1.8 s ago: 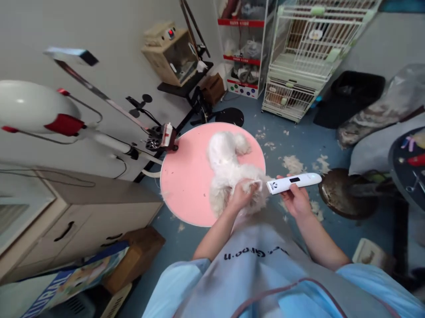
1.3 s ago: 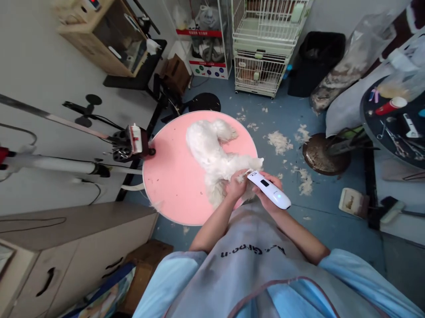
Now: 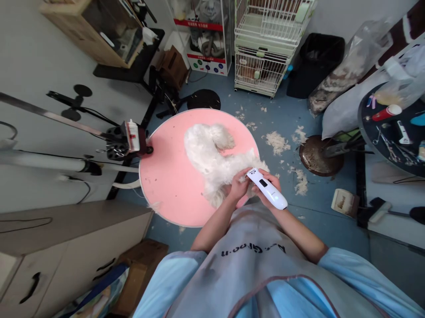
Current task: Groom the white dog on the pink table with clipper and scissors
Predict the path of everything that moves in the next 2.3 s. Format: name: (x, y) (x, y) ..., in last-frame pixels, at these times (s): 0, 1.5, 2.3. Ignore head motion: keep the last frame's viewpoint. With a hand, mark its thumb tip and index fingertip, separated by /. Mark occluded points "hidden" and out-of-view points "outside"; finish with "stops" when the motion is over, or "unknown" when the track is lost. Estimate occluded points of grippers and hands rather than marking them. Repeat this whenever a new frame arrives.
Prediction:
white hair clipper: (267, 188) (268, 173) (265, 164)
left hand: (253, 175)/(253, 171) (248, 169)/(247, 167) (250, 165)/(248, 163)
right hand: (251, 189)/(264, 178) (258, 176)/(262, 166) (256, 170)/(258, 160)

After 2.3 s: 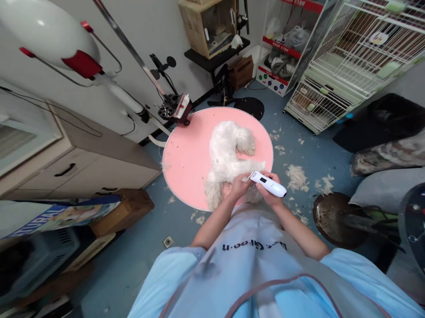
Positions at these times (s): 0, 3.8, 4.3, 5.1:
white dog: (229, 162) (228, 154) (229, 157) (215, 158)
right hand: (257, 184)/(264, 177) (230, 172)/(228, 151) (230, 178)/(230, 166) (222, 189)/(220, 183)

